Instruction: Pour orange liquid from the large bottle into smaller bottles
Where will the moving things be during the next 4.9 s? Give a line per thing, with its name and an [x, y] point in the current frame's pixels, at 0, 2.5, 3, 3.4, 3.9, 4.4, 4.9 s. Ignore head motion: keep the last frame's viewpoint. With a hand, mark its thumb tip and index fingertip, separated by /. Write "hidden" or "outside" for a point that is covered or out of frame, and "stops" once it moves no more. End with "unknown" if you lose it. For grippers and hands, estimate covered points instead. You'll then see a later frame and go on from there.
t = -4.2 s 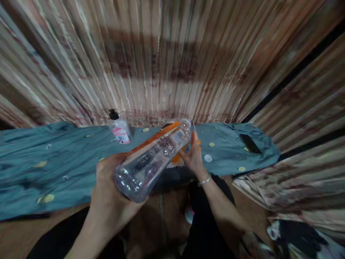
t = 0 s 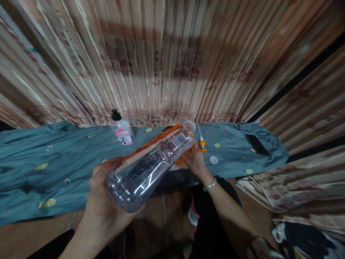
large clear bottle with silver and orange label: hidden [129, 159] [128, 160] [127, 160] [125, 162] [122, 163] [122, 164]
small orange bottle: [184, 154] [172, 146] [173, 148] [172, 144] [172, 144] [173, 146] [175, 147]
right hand: [178, 152]/[187, 138] [163, 158]/[174, 137] [167, 157]/[174, 142] [167, 154]/[174, 140] [166, 155]/[174, 140] stops

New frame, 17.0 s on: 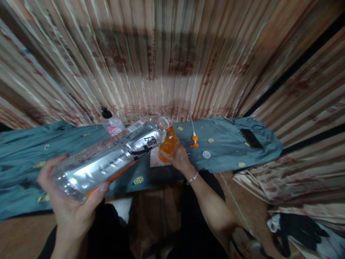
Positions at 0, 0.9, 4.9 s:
large clear bottle with silver and orange label: [109, 158] [109, 157] [125, 154]
left hand: [107, 184]/[57, 155] [109, 183]/[57, 154] [125, 179]/[83, 148]

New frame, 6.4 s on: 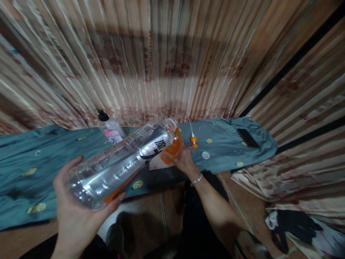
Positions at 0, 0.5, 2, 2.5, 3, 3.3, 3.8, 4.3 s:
left hand: [127, 192]/[76, 155] [126, 191]/[76, 157] [125, 194]/[73, 156] [124, 192]/[75, 155] [124, 192]/[73, 155] [124, 193]/[67, 155] [125, 192]/[65, 153] [125, 192]/[70, 155]

